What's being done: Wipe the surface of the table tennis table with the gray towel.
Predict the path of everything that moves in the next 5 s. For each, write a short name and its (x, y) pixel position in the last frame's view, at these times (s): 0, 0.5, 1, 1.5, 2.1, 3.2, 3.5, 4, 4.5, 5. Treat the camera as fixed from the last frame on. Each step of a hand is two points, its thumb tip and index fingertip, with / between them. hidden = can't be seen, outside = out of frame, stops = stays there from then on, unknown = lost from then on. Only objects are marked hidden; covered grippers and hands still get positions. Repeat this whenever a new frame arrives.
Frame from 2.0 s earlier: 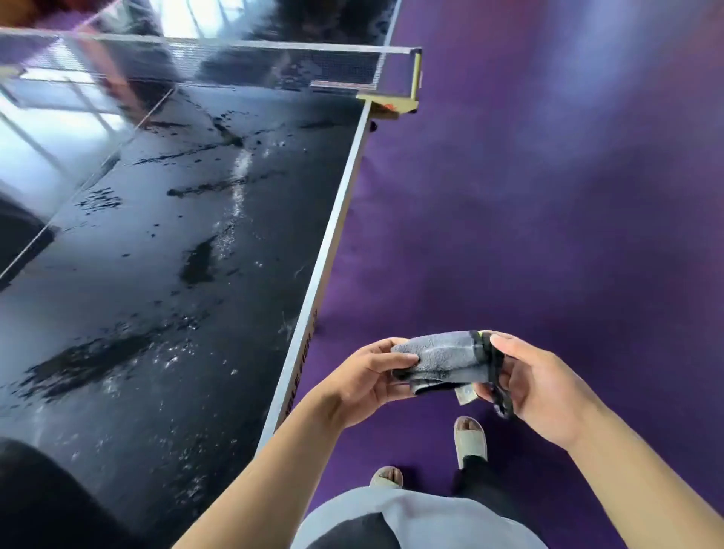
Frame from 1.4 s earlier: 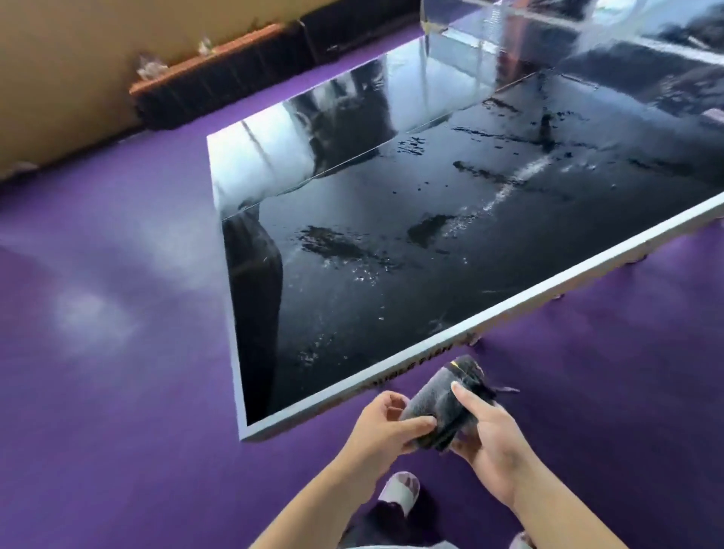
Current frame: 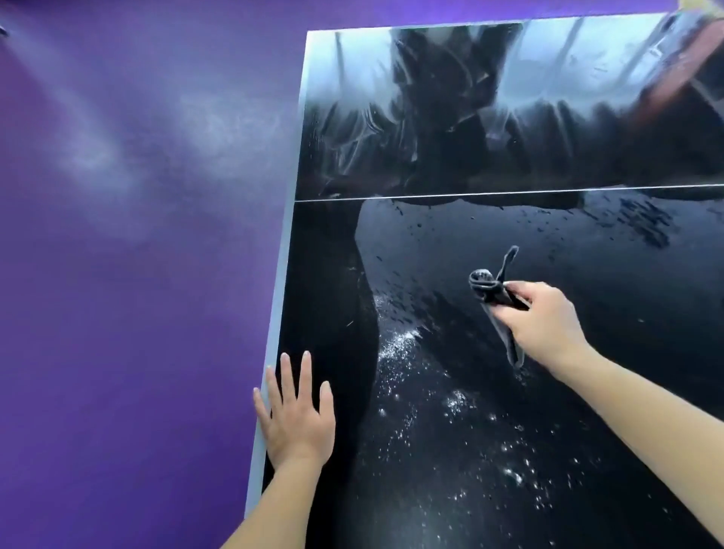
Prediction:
gray towel: (498, 303) (338, 197) (366, 438) (373, 317) (332, 263) (332, 199) (305, 300) (380, 196) (389, 266) (397, 504)
right hand: (490, 309)/(485, 301) (350, 206)/(339, 198) (377, 450)/(354, 436) (385, 329)/(372, 317) (345, 274)/(336, 262) (348, 199)/(326, 193) (322, 291)/(292, 303) (402, 201)/(376, 197) (394, 274)/(381, 267) (416, 527)/(387, 504)

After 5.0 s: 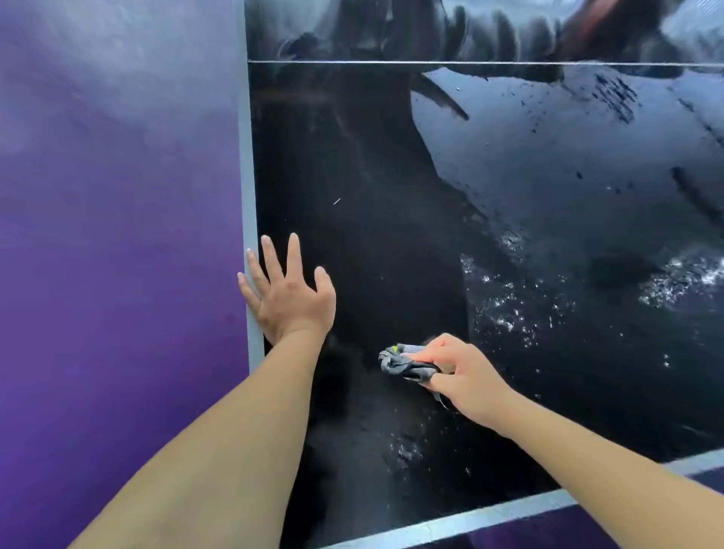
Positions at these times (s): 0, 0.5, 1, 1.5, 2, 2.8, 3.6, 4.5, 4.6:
gray towel: (409, 364) (439, 467) (344, 417) outside (633, 545) outside outside outside hidden
left hand: (319, 268)/(291, 236) (288, 459)/(293, 410) (288, 458)/(294, 408) (279, 467)/(292, 424) outside outside (656, 526)/(671, 479) unknown
right hand: (428, 382)/(402, 365) (446, 468)/(420, 465) (370, 424)/(345, 403) outside outside/(611, 508) outside outside outside unknown

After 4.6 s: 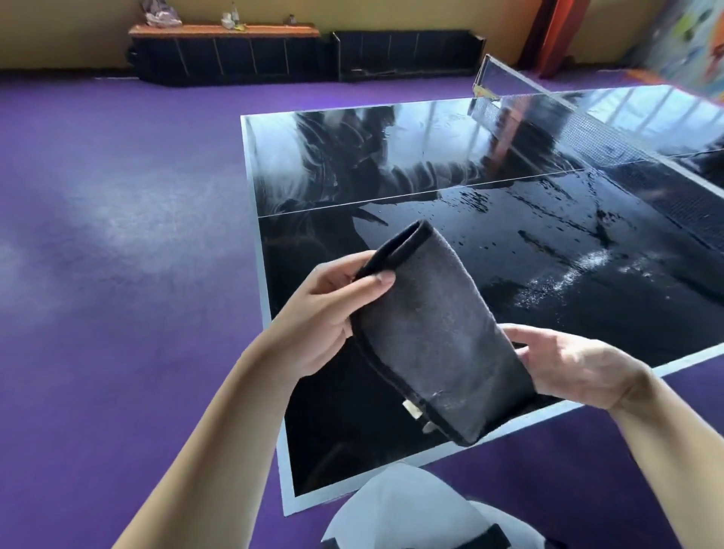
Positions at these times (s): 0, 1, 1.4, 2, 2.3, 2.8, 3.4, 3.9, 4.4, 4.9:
gray towel: (441, 334) (519, 377) (508, 353) (475, 280) (438, 258) (422, 214) (367, 239) (406, 210) (361, 204) (321, 236)
left hand: (387, 278)/(413, 264) (498, 386)/(479, 331) (490, 358)/(480, 322) (465, 287)/(469, 278) (458, 284)/(449, 262) (366, 299)/(320, 322) (367, 309)/(318, 328) (367, 311)/(319, 321) stops
right hand: (523, 356)/(468, 328) (544, 369)/(525, 348) (528, 350)/(512, 339) (483, 278)/(447, 309) (436, 247)/(422, 259) (407, 221)/(411, 210) (370, 255)/(351, 245) (405, 201)/(398, 212) (347, 215)/(347, 203) (321, 247)/(308, 248)

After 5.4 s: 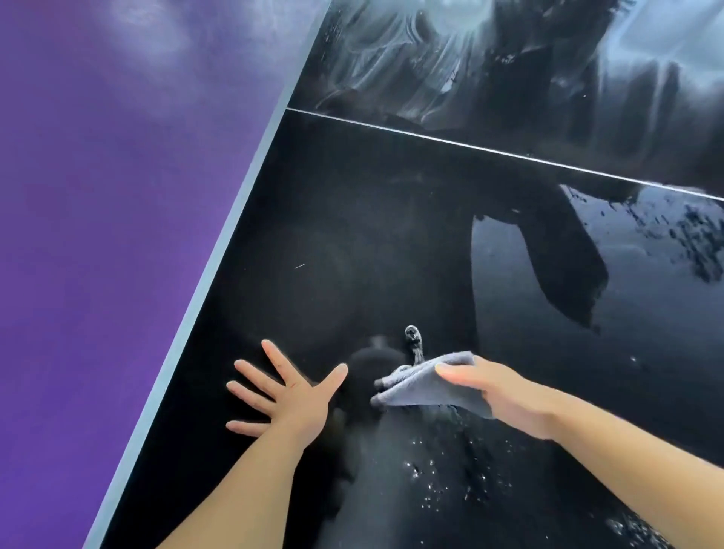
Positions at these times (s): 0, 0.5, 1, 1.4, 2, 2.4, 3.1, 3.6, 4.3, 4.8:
gray towel: (436, 384) (516, 182) (472, 339) outside outside (400, 389) outside outside outside (651, 251)
left hand: (348, 359)/(265, 344) (345, 363)/(265, 343) (349, 357)/(263, 343) (340, 376)/(270, 345) (260, 463)/(257, 417) (258, 464)/(257, 412) (258, 465)/(258, 415) outside (513, 546)/(522, 513) (473, 413)/(386, 379)
right hand: (434, 375)/(407, 384) (500, 197)/(495, 184) (454, 361)/(449, 336) outside/(363, 530) outside (395, 372)/(393, 378) outside outside outside (617, 264)/(626, 237)

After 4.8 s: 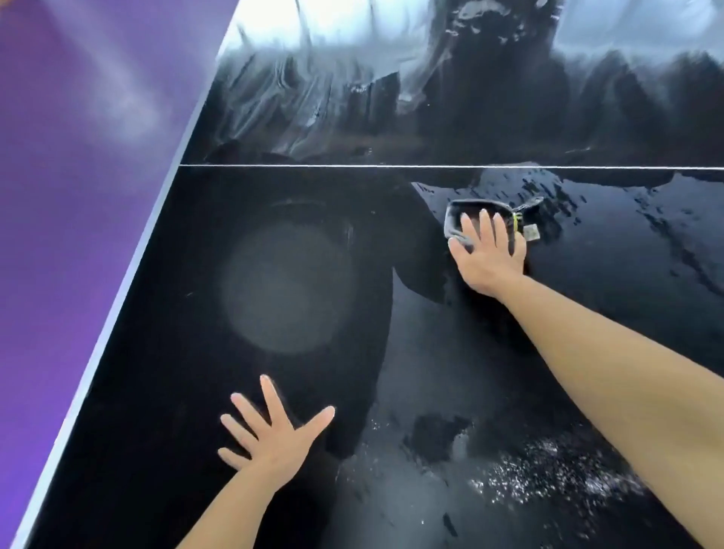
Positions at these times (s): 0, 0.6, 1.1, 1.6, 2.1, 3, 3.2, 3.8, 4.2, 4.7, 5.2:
gray towel: (482, 224) (362, 304) (424, 171) (392, 326) outside outside outside outside (411, 251) (463, 171) (470, 353)
left hand: (331, 397)/(259, 381) (334, 400)/(255, 379) (331, 399)/(256, 381) (331, 401)/(262, 378) (332, 402)/(265, 377) outside outside outside (420, 235)/(420, 229) (493, 188)/(489, 164) (484, 397)/(507, 359)
right hand: (454, 241)/(466, 217) (366, 331)/(343, 315) (403, 195)/(408, 173) (379, 366)/(373, 324) outside outside outside outside (560, 428)/(578, 385) (555, 371)/(585, 334) (586, 435)/(594, 406)

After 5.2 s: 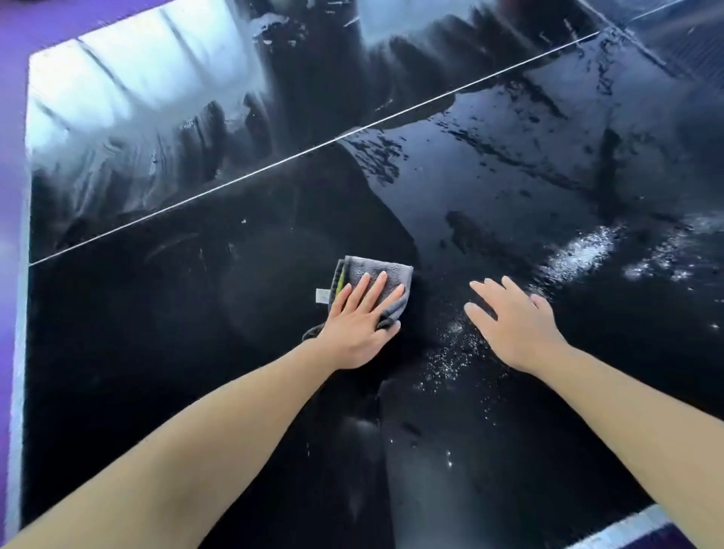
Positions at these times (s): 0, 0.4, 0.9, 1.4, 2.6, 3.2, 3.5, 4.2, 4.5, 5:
gray towel: (370, 292) (489, 520) outside (350, 441) (511, 421) (425, 119) (382, 128) (438, 283) (375, 222) (493, 417)
left hand: (396, 320)/(399, 282) outside/(524, 535) outside (370, 465)/(360, 433) (465, 357)/(511, 363) (382, 353)/(330, 349) (384, 360)/(336, 351) (391, 362)/(343, 351) (391, 364)/(343, 350) (385, 365)/(340, 351)
right hand: (469, 303)/(471, 282) outside/(610, 499) outside outside (504, 386)/(468, 377) (423, 140)/(421, 138) (363, 145)/(359, 127) (432, 281)/(436, 294) (382, 253)/(360, 239) (512, 439)/(495, 450)

